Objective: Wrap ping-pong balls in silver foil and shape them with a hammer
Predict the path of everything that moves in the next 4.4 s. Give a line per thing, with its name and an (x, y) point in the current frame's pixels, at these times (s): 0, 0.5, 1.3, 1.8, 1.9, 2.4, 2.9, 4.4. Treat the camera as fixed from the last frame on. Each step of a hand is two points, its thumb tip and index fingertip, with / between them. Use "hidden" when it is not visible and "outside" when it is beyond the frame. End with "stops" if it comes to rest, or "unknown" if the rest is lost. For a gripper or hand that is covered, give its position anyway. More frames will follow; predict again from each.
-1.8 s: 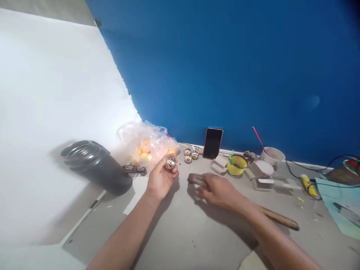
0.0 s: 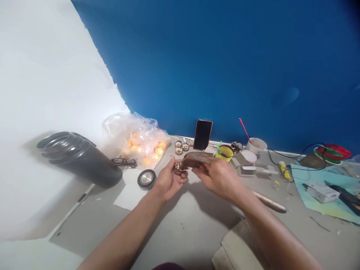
claw hammer with wooden handle: (228, 180) (226, 177) (234, 181) (231, 177) (230, 176) (228, 176) (230, 177) (225, 190)
left hand: (176, 153)/(182, 162) (182, 161)/(183, 159) (184, 161)/(187, 159) (179, 159)/(184, 158) (178, 159)/(184, 159) (177, 160)/(186, 159) (177, 160)/(185, 161) (183, 160)/(186, 156)
right hand: (196, 167)/(192, 162) (197, 165)/(192, 159) (198, 164)/(194, 159) (199, 162)/(195, 155) (200, 161)/(195, 154) (197, 163)/(192, 155) (196, 165)/(193, 159) (186, 171)/(185, 159)

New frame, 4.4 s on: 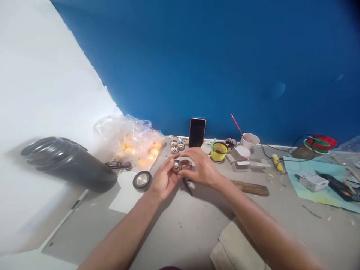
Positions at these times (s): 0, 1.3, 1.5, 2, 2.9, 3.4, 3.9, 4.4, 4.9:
left hand: (177, 159)/(180, 155) (178, 165)/(172, 157) (178, 164)/(175, 159) (185, 172)/(184, 163) (187, 172)/(182, 163) (186, 171)/(180, 162) unknown
right hand: (180, 170)/(179, 158) (184, 169)/(189, 170) (179, 175)/(185, 177) (183, 175)/(185, 175) (183, 175)/(185, 174) (183, 175)/(185, 175) (182, 164)/(183, 168) (184, 160)/(182, 168) (183, 163)/(182, 172)

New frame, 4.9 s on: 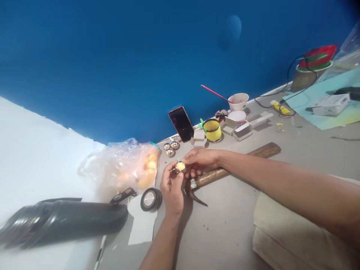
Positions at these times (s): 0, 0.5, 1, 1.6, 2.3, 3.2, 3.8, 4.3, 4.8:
right hand: (179, 163)/(182, 172) (177, 163)/(182, 173) (177, 163)/(182, 173) (177, 164)/(182, 171) (175, 156)/(181, 170) (176, 154)/(181, 170) (174, 155)/(181, 170) (173, 157)/(181, 166) (175, 153)/(181, 171)

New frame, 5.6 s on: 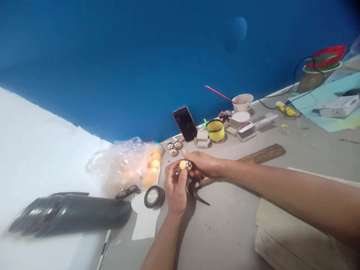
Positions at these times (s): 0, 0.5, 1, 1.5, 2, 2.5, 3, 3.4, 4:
foil-wrapped orange ping-pong ball: (186, 165) (185, 167) (187, 167) (186, 164) (190, 165) (190, 164) (187, 164) (171, 165) (172, 169)
claw hammer with wooden handle: (233, 170) (233, 170) (233, 170) (233, 170) (233, 170) (233, 170) (233, 170) (232, 168) (232, 145)
left hand: (183, 169)/(181, 163) (187, 170)/(184, 163) (189, 170)/(184, 162) (187, 171)/(181, 160) (188, 172)/(184, 162) (188, 171)/(184, 162) (186, 168)/(182, 161) (170, 167)/(169, 161) (167, 166)/(171, 161)
right hand: (179, 149)/(189, 173) (177, 151)/(190, 174) (177, 149)/(187, 174) (179, 145)/(187, 168) (180, 148)/(189, 167) (180, 147)/(190, 166) (181, 149)/(189, 169) (209, 197)/(199, 180) (190, 153)/(195, 152)

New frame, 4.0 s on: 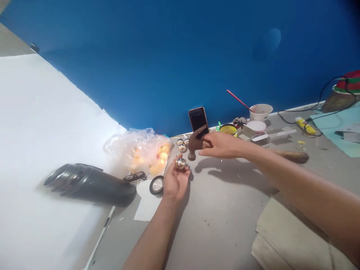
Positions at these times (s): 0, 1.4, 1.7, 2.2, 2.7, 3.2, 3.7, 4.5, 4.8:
foil-wrapped orange ping-pong ball: (181, 163) (186, 168) (185, 171) (183, 171) (183, 172) (184, 172) (183, 173) (183, 173) (186, 171)
claw hammer with wooden handle: (245, 150) (238, 146) (238, 152) (233, 154) (230, 149) (230, 152) (228, 150) (231, 148) (239, 150)
left hand: (177, 159)/(180, 155) (180, 159)/(190, 161) (178, 157)/(188, 164) (180, 164)/(185, 167) (175, 164)/(184, 166) (183, 164)/(186, 168) (185, 166)/(185, 168) (181, 162)/(186, 169) (184, 160)/(187, 166)
right hand: (201, 150)/(206, 150) (196, 141)/(202, 142) (195, 156)/(200, 157) (193, 157)/(196, 157) (190, 153)/(193, 150) (191, 162)/(197, 161) (191, 158)/(193, 156) (193, 152)/(195, 150) (196, 149)/(200, 148)

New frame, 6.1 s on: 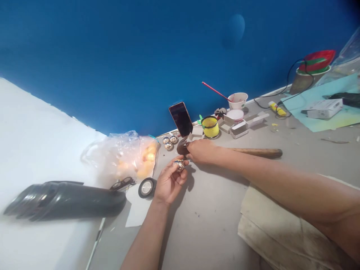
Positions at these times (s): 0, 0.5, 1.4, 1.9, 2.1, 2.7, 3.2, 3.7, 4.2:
left hand: (179, 164)/(181, 158) (177, 169)/(181, 159) (179, 166)/(180, 155) (186, 167)/(177, 161) (187, 167)/(178, 158) (182, 164)/(181, 157) (179, 166)/(177, 157) (180, 164)/(174, 159) (182, 165)/(175, 157)
right hand: (187, 156)/(189, 150) (188, 156)/(189, 151) (190, 156)/(190, 150) (189, 155)/(190, 150) (190, 155)/(190, 150) (190, 155)/(190, 149) (189, 155)/(189, 149) (187, 148)/(190, 144) (182, 149)/(188, 148)

